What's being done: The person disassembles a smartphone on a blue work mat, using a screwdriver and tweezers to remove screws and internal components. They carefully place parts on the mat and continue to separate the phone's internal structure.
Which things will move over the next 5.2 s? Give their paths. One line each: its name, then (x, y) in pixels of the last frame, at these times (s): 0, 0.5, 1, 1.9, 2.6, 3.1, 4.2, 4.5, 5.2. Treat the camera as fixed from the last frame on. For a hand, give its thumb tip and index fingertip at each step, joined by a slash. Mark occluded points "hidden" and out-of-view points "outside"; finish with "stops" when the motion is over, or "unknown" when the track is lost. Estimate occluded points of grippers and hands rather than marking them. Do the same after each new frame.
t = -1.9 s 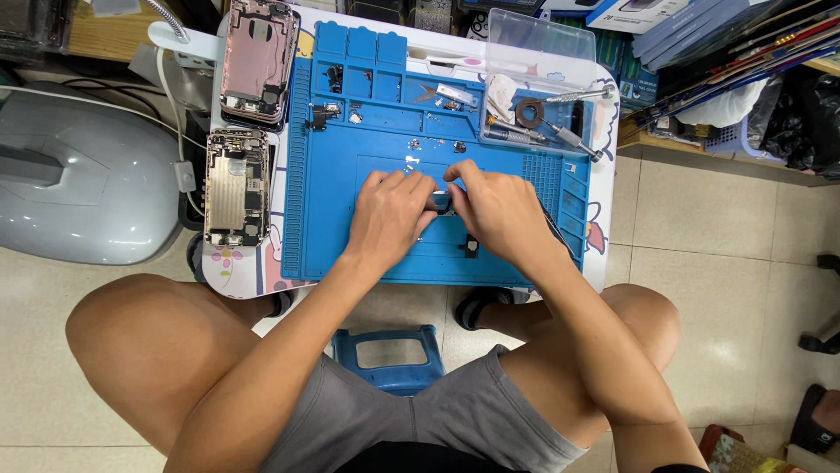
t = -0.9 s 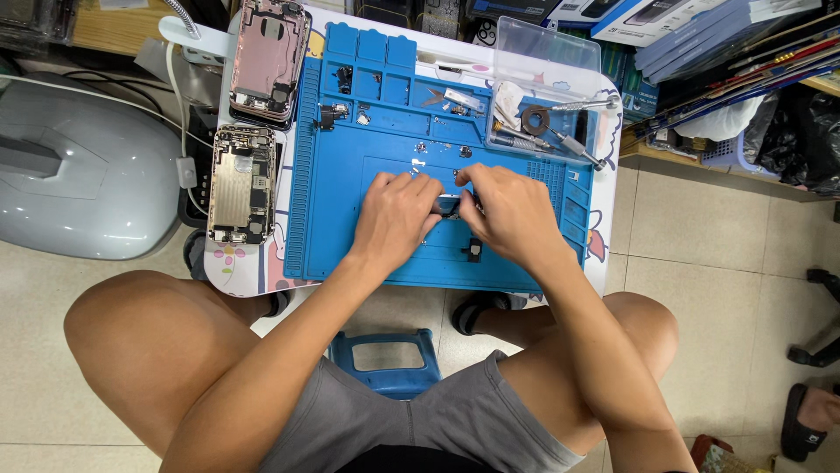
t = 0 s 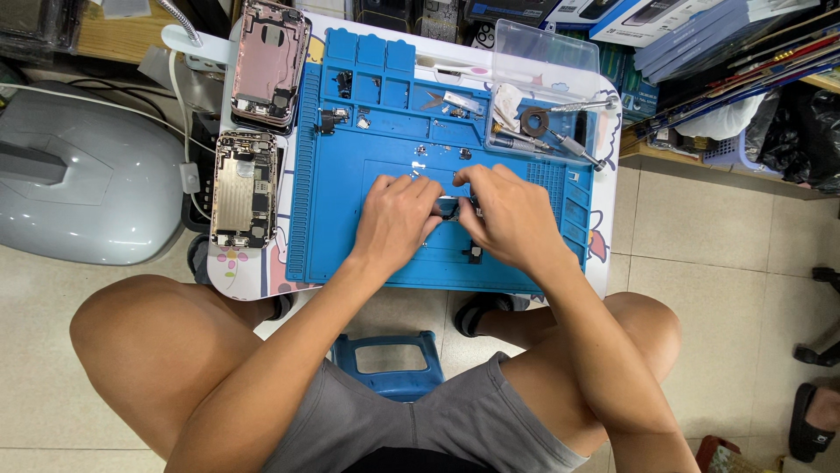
blue precision screwdriver: (471, 202) (475, 206) (502, 230) (475, 242) (473, 246) (472, 248) (591, 119) stops
right hand: (461, 196)/(459, 185) (468, 211)/(466, 195) (481, 229)/(489, 226) (477, 246)/(469, 237) (475, 251)/(454, 234) (482, 251)/(463, 240) (598, 118)/(591, 104) (567, 188)/(565, 182) (558, 227)/(538, 221)

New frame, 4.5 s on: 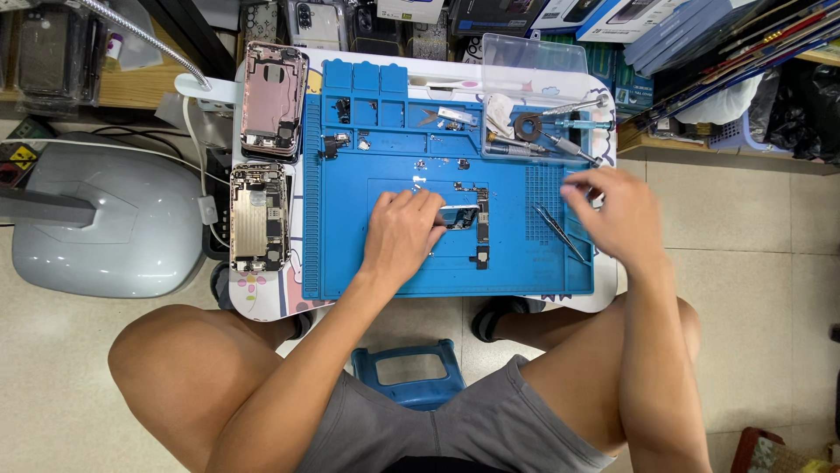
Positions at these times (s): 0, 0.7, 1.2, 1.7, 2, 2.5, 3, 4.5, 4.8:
curved metal tweezers: (562, 234) (555, 242) (550, 248) (509, 249) (498, 247) (493, 247) (507, 243) (577, 184) (584, 196)
right hand: (564, 190)/(562, 183) (559, 228)/(540, 224) (534, 237)/(528, 224) (488, 247)/(486, 243) (479, 242)/(477, 240) (478, 242)/(474, 240) (487, 237)/(483, 235) (564, 173)/(559, 173) (569, 184)/(559, 184)

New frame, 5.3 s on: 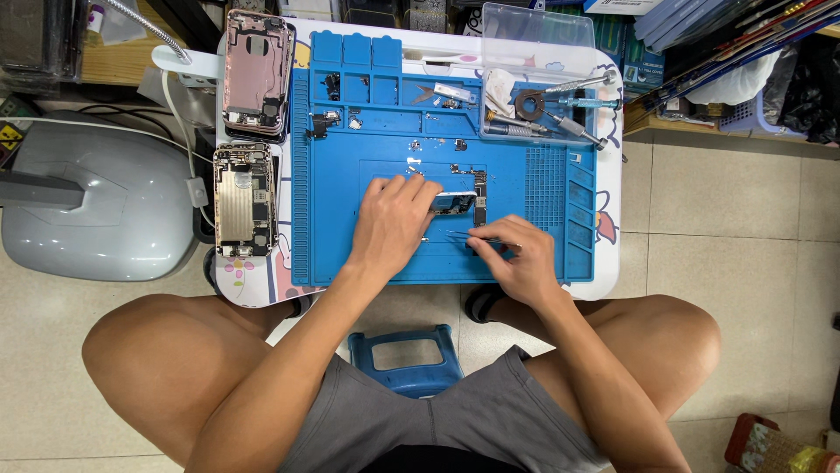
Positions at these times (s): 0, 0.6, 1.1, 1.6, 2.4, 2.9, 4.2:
silver phone housing: (441, 204) (441, 204) (441, 205) (441, 203) (442, 203) (431, 193) (430, 239)
curved metal tweezers: (488, 240) (479, 238) (515, 225) (580, 181) (584, 178) (572, 199) (466, 225)
black flex cable: hidden hidden hidden hidden hidden (458, 179) (447, 201)
right hand: (471, 235)/(468, 234) (465, 232)/(460, 231) (489, 218)/(486, 217) (572, 170)/(566, 170) (576, 164)/(571, 163) (560, 191)/(555, 183) (461, 224)/(452, 218)

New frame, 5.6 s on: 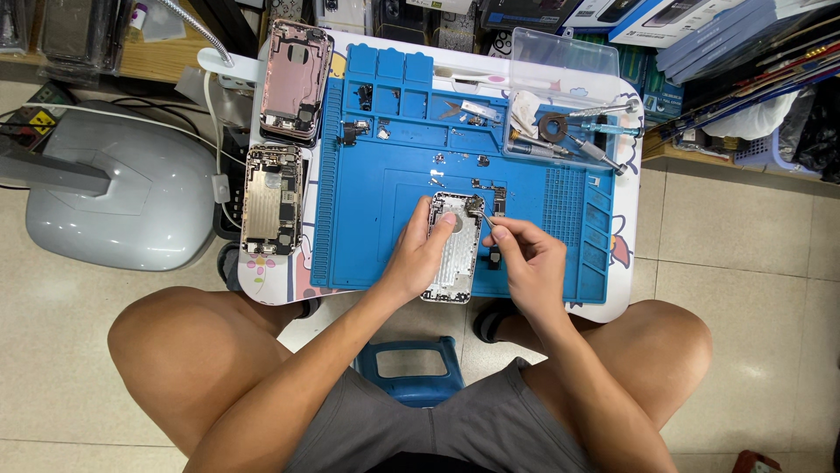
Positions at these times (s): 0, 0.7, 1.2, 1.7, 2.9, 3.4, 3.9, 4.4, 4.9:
silver phone housing: (451, 248) (449, 247) (448, 245) (443, 246) (431, 272) (433, 268) (433, 264) (430, 263) (434, 251)
curved metal tweezers: (496, 233) (498, 227) (503, 224) (517, 217) (367, 165) (373, 164) (354, 157) (381, 164) (513, 222)
black flex cable: (475, 208) (481, 204) (486, 201) (500, 191) (345, 148) (350, 145) (342, 149) stops
left hand: (442, 218)/(444, 213) (445, 216)/(448, 210) (444, 215)/(446, 213) (460, 227)/(458, 207) (445, 277)/(448, 239) (436, 273)/(440, 235) (430, 265)/(433, 230) (436, 263)/(438, 223) (437, 255)/(431, 211)
right hand: (498, 227)/(488, 218) (502, 228)/(493, 217) (509, 225)/(498, 214) (522, 214)/(513, 205) (369, 162)/(367, 163) (374, 170)/(365, 154) (366, 165)/(353, 156) (383, 172)/(381, 156) (512, 220)/(500, 218)

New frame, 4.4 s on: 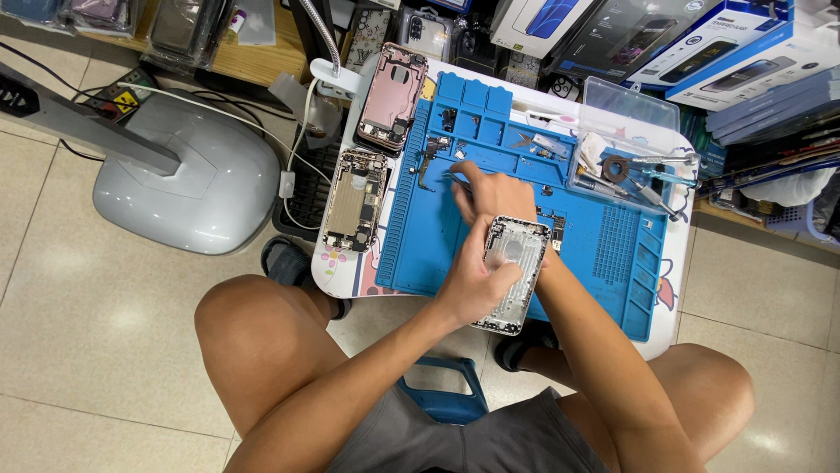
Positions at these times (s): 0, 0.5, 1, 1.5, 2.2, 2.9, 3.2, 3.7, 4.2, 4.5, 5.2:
silver phone housing: (509, 276) (505, 267) (514, 265) (514, 269) (516, 269) (499, 266) (501, 275) (507, 282) (509, 276) (538, 267) (520, 239)
curved metal tweezers: (458, 181) (580, 250) (569, 263) (565, 261) (561, 262) (576, 230) (526, 171) (493, 150) (538, 164) (616, 226) (619, 262)
left hand: (516, 277)/(521, 240) (507, 271)/(506, 229) (516, 266)/(516, 226) (512, 271)/(511, 234) (523, 269)/(520, 230) (508, 248)/(505, 224) (515, 243)/(519, 236) (533, 253)/(536, 251) (529, 256)/(533, 242) (520, 249)/(505, 225) (500, 244)/(505, 222)
right hand: (460, 189)/(458, 174) (583, 247)/(571, 244) (574, 261)/(572, 256) (573, 260)/(569, 257) (568, 262)/(566, 261) (570, 221)/(566, 221) (524, 169)/(521, 169) (502, 150)/(498, 151) (531, 162)/(530, 152) (612, 225)/(611, 215) (626, 267)/(629, 257)

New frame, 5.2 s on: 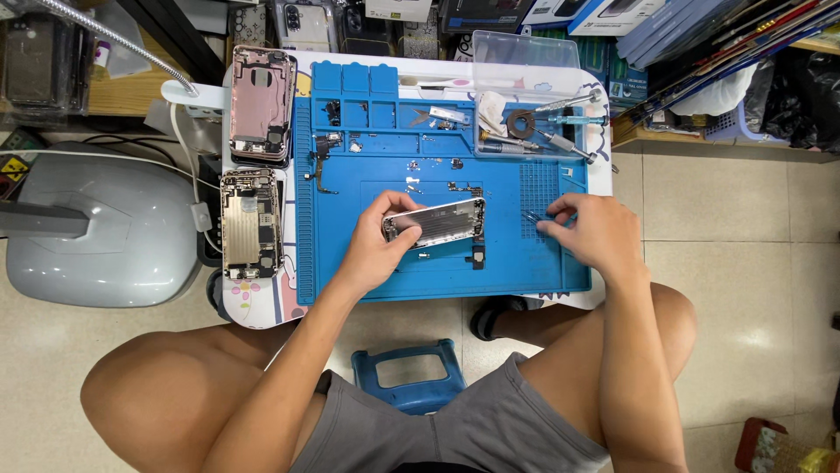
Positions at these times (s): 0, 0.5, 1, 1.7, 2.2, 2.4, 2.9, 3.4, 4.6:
silver phone housing: (434, 223) (422, 223) (424, 220) (424, 223) (411, 223) (406, 222) (400, 222) stops
blue precision screwdriver: (575, 120) (575, 120) (575, 122) (570, 117) (478, 195) (435, 210) (426, 209) (414, 222) hidden
curved metal tweezers: (546, 219) (555, 235) stops
left hand: (416, 233)/(415, 210) (404, 230)/(406, 215) (406, 226)/(417, 205) (388, 243)/(405, 214) (375, 237)/(398, 209) (388, 236)/(395, 216) stops
right hand: (548, 225)/(550, 214) (575, 150)/(580, 142) (604, 113)/(612, 115) (601, 103)/(602, 102) (504, 171)/(499, 173) (434, 193)/(443, 194) (410, 208)/(421, 204) (422, 202)/(411, 199) (412, 214)/(403, 203)

